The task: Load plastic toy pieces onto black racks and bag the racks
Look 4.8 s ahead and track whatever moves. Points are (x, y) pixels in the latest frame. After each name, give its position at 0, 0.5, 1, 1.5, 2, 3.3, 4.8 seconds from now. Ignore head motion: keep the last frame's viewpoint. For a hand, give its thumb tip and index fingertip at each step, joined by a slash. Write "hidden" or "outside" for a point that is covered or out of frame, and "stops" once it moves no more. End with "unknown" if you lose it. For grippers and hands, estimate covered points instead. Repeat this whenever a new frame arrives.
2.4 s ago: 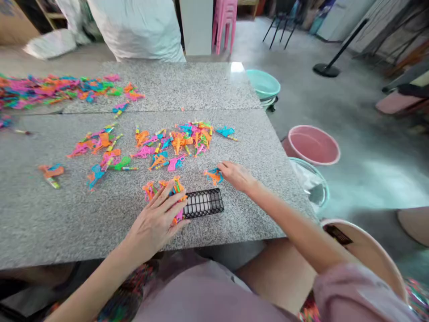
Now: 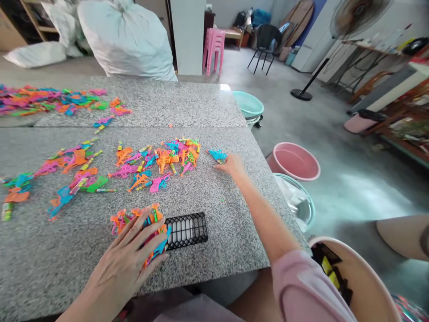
blue toy gun: (218, 156) (209, 195) (170, 220) (162, 218) stops
green and orange toy gun: (192, 155) (192, 155) (192, 155) (192, 155) (192, 155) (181, 231) (155, 257)
pink and orange toy gun: (186, 167) (186, 167) (186, 167) (186, 167) (186, 167) (186, 167) (195, 182)
right hand: (217, 167)/(224, 164) (202, 210)/(202, 209) (171, 223)/(166, 218) (170, 220)/(165, 216) (203, 178)/(199, 177) (175, 247)/(177, 241) (197, 169)/(196, 173)

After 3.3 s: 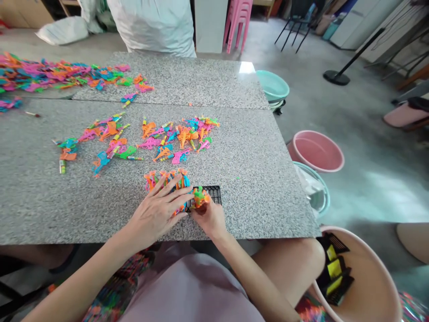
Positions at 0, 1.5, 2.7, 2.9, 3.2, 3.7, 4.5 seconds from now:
green and orange toy gun: (200, 197) (183, 204) (183, 200) (184, 201) (186, 203) hidden hidden
pink and orange toy gun: (203, 146) (211, 159) (213, 189) (197, 186) (189, 186) (189, 184) hidden
pink and green toy gun: hidden (205, 167) (205, 167) (205, 167) (205, 167) (209, 177) hidden
right hand: (193, 211)/(194, 206) (214, 147)/(213, 151) (197, 189)/(201, 184) (191, 190)/(188, 187) (192, 190)/(187, 182) (204, 175)/(195, 172) unknown

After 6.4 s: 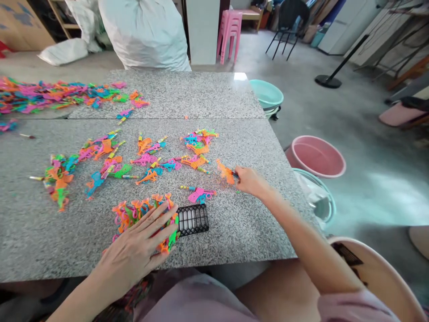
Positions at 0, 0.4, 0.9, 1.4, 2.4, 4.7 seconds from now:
orange toy gun: (226, 173) (209, 175) (181, 206) (179, 203) stops
pink and blue toy gun: (199, 195) (200, 176) (199, 178) (199, 178) (203, 186) hidden
orange and pink toy gun: (195, 162) (195, 162) (195, 162) (195, 162) (195, 162) (210, 185)
left hand: (167, 240)/(180, 225) (169, 241)/(181, 223) (170, 241)/(178, 226) (174, 241)/(188, 221) (179, 238)/(188, 221) unknown
right hand: (236, 185)/(231, 181) (204, 189)/(202, 183) (182, 213)/(180, 210) (177, 210)/(175, 209) (212, 180)/(207, 183) (207, 204)/(207, 201)

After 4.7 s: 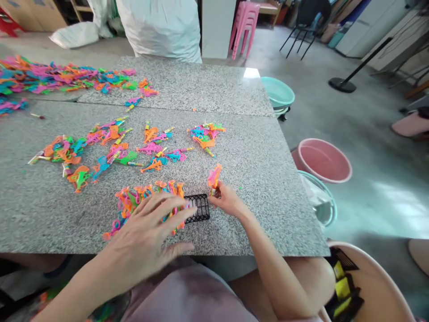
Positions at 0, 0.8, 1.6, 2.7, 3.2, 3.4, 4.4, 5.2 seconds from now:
black plastic rack: (190, 208) (190, 215) (192, 207) (185, 202) stops
orange and pink toy gun: (214, 177) (194, 195) (188, 188) (179, 183) (177, 182) (177, 182) (176, 177) hidden
orange and green toy gun: (204, 143) (204, 143) (206, 140) (207, 208) (198, 204) (204, 193) (177, 207) hidden
blue and pink toy gun: (198, 132) (198, 132) (198, 132) (198, 132) (198, 132) (198, 132) (198, 132) (210, 168)
right hand: (209, 197)/(210, 194) (188, 202)/(187, 198) (196, 168)/(198, 157) (198, 213)/(198, 208) (187, 208)/(188, 203) (192, 206)/(196, 205) (202, 159)/(201, 152) (219, 175)/(215, 175)

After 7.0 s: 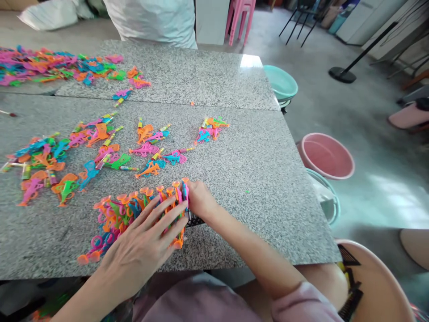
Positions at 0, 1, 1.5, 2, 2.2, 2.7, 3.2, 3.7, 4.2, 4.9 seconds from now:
black plastic rack: (192, 218) (191, 211) (192, 214) (194, 208) (192, 213) (193, 210) (194, 215) (194, 214) (195, 219) (197, 216)
blue and pink toy gun: (206, 134) (205, 139) (204, 229) (188, 224) (181, 239) hidden hidden hidden hidden hidden
orange and green toy gun: (217, 123) (217, 123) (217, 123) (217, 123) (217, 123) (206, 151) (219, 175) (227, 191) (205, 202) (191, 197)
left hand: (181, 234)/(189, 219) (180, 232)/(190, 217) (180, 230)/(191, 214) (186, 229)/(196, 211) (182, 226)/(193, 216) stops
right hand: (183, 196)/(179, 196) (217, 148)/(214, 149) (191, 226)/(190, 222) (190, 225)/(187, 221) (199, 210)/(196, 200) (217, 156)/(205, 158) (224, 179)/(226, 177) (204, 202)/(208, 199) (188, 204)/(189, 197) (192, 188)/(184, 178)

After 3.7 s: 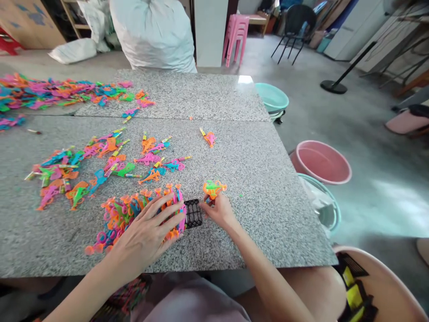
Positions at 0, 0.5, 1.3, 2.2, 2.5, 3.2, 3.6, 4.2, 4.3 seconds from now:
black plastic rack: (189, 214) (190, 218) (191, 214) (188, 212) (189, 215) (190, 207) (173, 218) (177, 219) (177, 220)
orange and green toy gun: (214, 189) (195, 199) (185, 197) (182, 196) (185, 208) hidden hidden hidden hidden
pink and orange toy gun: (209, 138) (209, 138) (209, 138) (199, 178) (215, 208) (187, 218) hidden hidden hidden
pink and blue toy gun: (174, 165) (174, 165) (174, 165) (174, 165) (174, 165) (174, 165) (169, 167) (191, 203) (179, 206)
left hand: (176, 228)/(186, 216) (174, 226)/(187, 215) (178, 230)/(188, 214) (176, 225)/(189, 211) (177, 226)/(187, 213) (184, 231)/(191, 211) (165, 232)/(176, 225) (162, 234)/(173, 220) (161, 234)/(173, 220)
right hand: (200, 205)/(204, 202) (185, 206)/(186, 200) (189, 192)/(182, 183) (212, 172)/(208, 173) (203, 217)/(201, 215) (188, 223)/(186, 217) (183, 162)/(177, 158) (180, 208)/(178, 206) (176, 210)/(170, 205)

